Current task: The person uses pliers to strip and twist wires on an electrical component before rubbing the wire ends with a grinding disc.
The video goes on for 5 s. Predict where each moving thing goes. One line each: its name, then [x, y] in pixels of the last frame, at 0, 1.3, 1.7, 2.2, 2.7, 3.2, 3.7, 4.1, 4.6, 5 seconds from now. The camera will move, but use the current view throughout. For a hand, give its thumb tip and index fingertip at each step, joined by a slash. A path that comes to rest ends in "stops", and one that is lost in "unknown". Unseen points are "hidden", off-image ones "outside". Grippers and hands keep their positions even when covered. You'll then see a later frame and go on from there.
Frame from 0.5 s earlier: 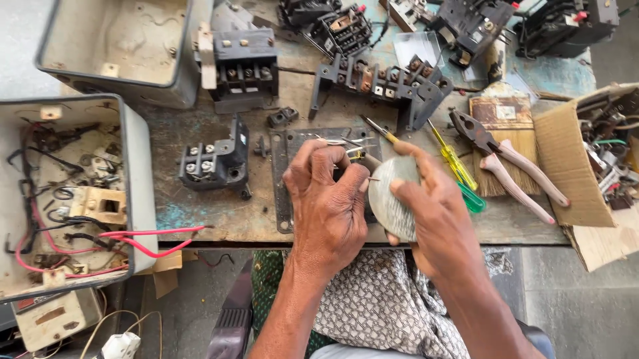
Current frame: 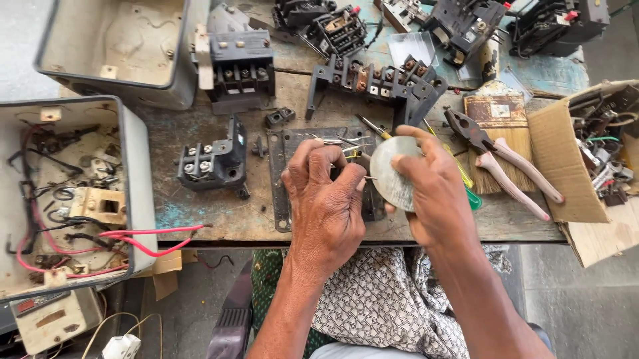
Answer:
round grinding disc: [399, 174] [399, 178] [395, 195] [399, 175] [396, 178] [395, 190] [430, 160] [437, 178] [406, 186] [399, 189]
right hand: [397, 157]/[397, 129] [395, 159]/[395, 136] [395, 172]/[397, 145] [397, 156]/[400, 132] [398, 162]/[398, 136] [397, 164]/[403, 137] [449, 161]/[439, 126] [444, 186]/[425, 165] [407, 197]/[420, 153] [384, 201]/[394, 164]

